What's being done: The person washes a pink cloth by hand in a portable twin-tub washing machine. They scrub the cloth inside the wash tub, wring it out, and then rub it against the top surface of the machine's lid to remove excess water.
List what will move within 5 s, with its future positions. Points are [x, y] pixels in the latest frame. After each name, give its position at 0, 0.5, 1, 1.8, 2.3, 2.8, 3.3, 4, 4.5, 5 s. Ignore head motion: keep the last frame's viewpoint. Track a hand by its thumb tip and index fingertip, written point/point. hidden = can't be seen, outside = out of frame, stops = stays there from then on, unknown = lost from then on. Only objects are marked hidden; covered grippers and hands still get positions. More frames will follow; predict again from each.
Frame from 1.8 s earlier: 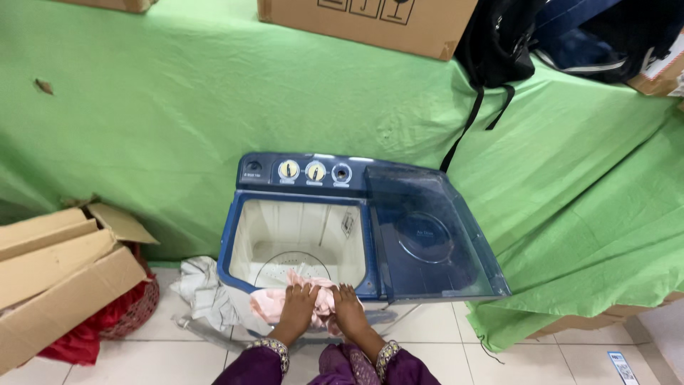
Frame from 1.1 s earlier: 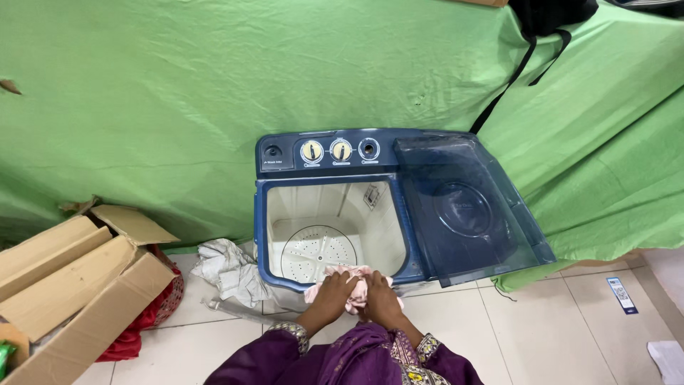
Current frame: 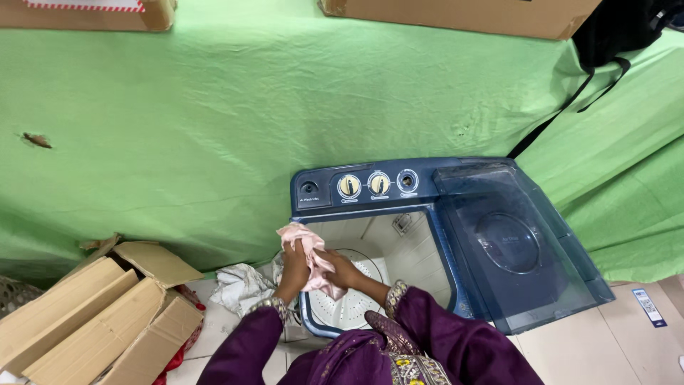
pink cloth: [312, 257] [308, 242] [310, 263] [329, 324] [302, 308] [377, 314] [380, 326] [335, 202] [331, 184] [332, 181]
left hand: [307, 260]/[300, 237] [306, 245]/[300, 217] [306, 280]/[303, 250] [359, 353]/[339, 317] [305, 330]/[296, 302] [396, 358]/[390, 316] [376, 339]/[381, 318] [315, 204]/[321, 187] [329, 207]/[329, 170] [329, 204]/[331, 170]
right hand: [325, 277]/[315, 250] [323, 251]/[312, 231] [329, 288]/[317, 266] [379, 360]/[362, 334] [323, 338]/[317, 311] [414, 345]/[406, 321] [398, 347]/[394, 318] [358, 220]/[344, 196] [340, 214]/[345, 173] [345, 206]/[341, 170]

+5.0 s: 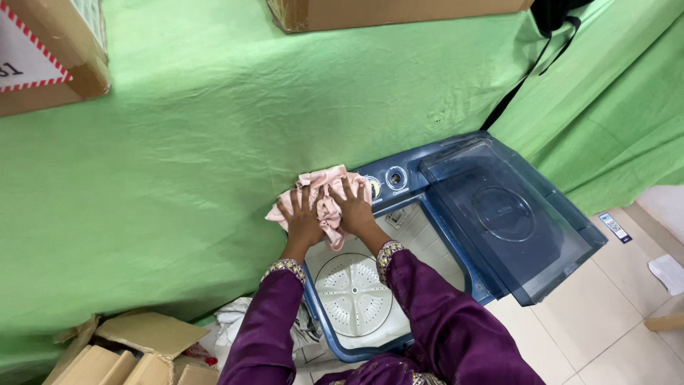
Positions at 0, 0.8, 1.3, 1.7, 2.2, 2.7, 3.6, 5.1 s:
pink cloth: [323, 201] [328, 255] [386, 189] [378, 183] [388, 193] [397, 211] [438, 281] [397, 329]
left hand: [326, 225]/[319, 190] [324, 264]/[327, 254] [375, 202]/[380, 182] [378, 205]/[371, 171] [381, 209]/[390, 191] [392, 228]/[401, 212] [432, 298]/[429, 288] [378, 353]/[379, 347]
right hand: [342, 222]/[329, 187] [358, 277]/[348, 262] [413, 201]/[405, 184] [380, 209]/[381, 172] [409, 214]/[402, 190] [413, 236]/[413, 221] [451, 297]/[448, 282] [414, 331]/[407, 322]

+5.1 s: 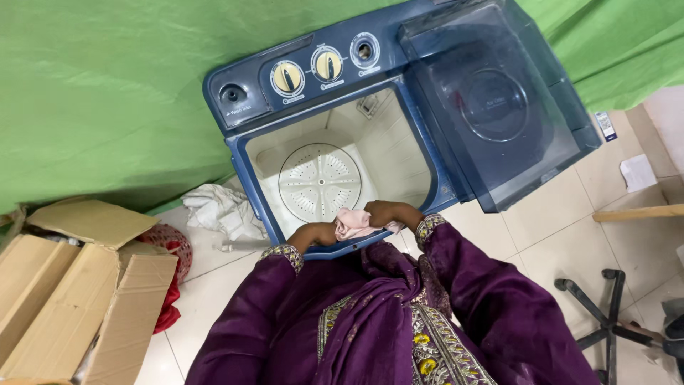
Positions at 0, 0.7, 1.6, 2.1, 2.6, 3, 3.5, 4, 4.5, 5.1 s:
pink cloth: [357, 224] [339, 237] [302, 235] [326, 194] [320, 218] [327, 178] [323, 176] [288, 205] [336, 183] [305, 195]
left hand: [337, 244]/[338, 238] [336, 243]/[333, 236] [307, 231]/[299, 225] [315, 213]/[312, 192] [317, 230]/[316, 217] [320, 203]/[320, 191] [313, 200]/[305, 185] [299, 207]/[286, 206] [334, 193]/[329, 188] [295, 184]/[292, 184]
right hand: [373, 226]/[369, 217] [356, 244]/[362, 244] [323, 244]/[321, 239] [332, 205]/[330, 186] [333, 221]/[330, 214] [338, 190]/[337, 169] [334, 168]/[333, 155] [293, 197]/[288, 189] [339, 175]/[341, 157] [300, 182]/[297, 168]

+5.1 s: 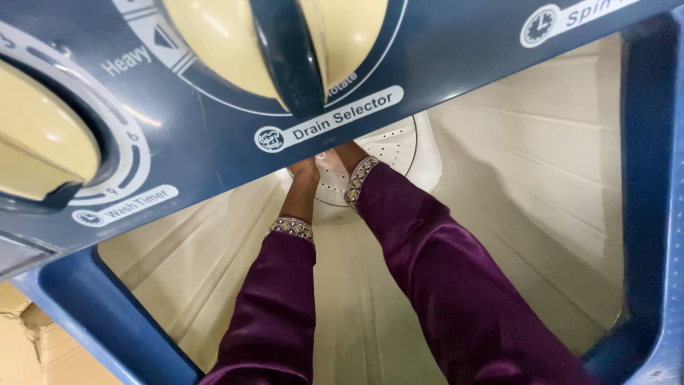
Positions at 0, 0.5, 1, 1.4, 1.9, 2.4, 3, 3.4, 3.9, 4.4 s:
pink cloth: [322, 158] [313, 188] [386, 158] [349, 181] [370, 180] [390, 150] [336, 207] [394, 228] [345, 260] [444, 282]
left hand: [305, 144]/[301, 139] [353, 221]/[336, 210] [395, 200]/[387, 188] [340, 214]/[336, 206] [360, 200]/[353, 184] [372, 177]/[366, 158] [319, 225]/[320, 208] [395, 249]/[399, 229] [352, 271]/[350, 241] [422, 312]/[409, 276]
right hand: [314, 134]/[309, 107] [326, 198]/[319, 179] [402, 157]/[411, 130] [352, 185]/[350, 161] [388, 164]/[381, 140] [400, 118]/[404, 103] [337, 239]/[340, 220] [424, 251]/[426, 234] [346, 299]/[359, 277] [476, 329]/[499, 314]

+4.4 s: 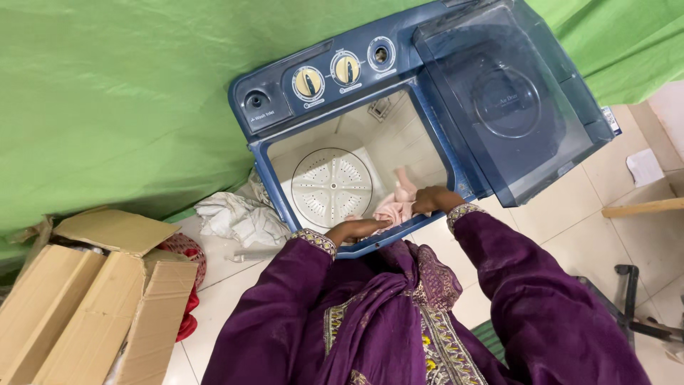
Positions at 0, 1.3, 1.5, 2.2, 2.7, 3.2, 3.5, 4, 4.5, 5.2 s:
pink cloth: [393, 206] [385, 206] [367, 215] [387, 206] [341, 219] [338, 219] [332, 221] [317, 228] [349, 212] [330, 191]
left hand: [387, 227]/[378, 228] [377, 229]/[362, 232] [357, 238]/[340, 243] [373, 227]/[361, 234] [333, 243]/[319, 242] [317, 233]/[311, 227] [310, 227]/[323, 213] [303, 230]/[321, 219] [318, 248]/[324, 243] [335, 195]/[340, 184]
right hand: [411, 214]/[422, 214] [402, 215]/[407, 209] [382, 222]/[389, 219] [404, 211]/[411, 206] [355, 230]/[365, 229] [351, 235]/[352, 228] [312, 235]/[319, 236] [328, 244]/[319, 239] [367, 207]/[370, 195] [321, 209]/[342, 196]

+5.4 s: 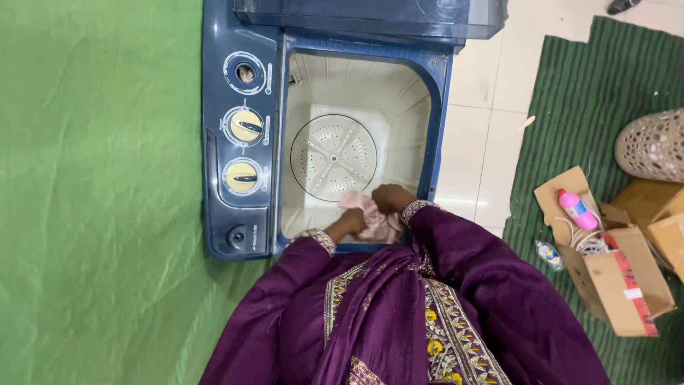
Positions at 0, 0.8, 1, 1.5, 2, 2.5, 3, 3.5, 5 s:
pink cloth: [371, 216] [347, 208] [334, 206] [333, 172] [326, 187] [342, 166] [333, 135] [298, 144] [328, 154]
left hand: [368, 216]/[368, 208] [344, 222]/[348, 209] [341, 215]/[341, 200] [329, 201]/[328, 195] [329, 204]/[329, 194] [330, 192]/[337, 181] [318, 167]/[319, 153] [309, 183]/[302, 172] [327, 180]/[327, 171]
right hand: [387, 212]/[379, 206] [351, 222]/[351, 220] [343, 217]/[344, 215] [336, 182]/[333, 167] [335, 192]/[333, 184] [346, 179]/[344, 166] [327, 145]/[335, 128] [300, 157]/[294, 144] [348, 164]/[349, 159]

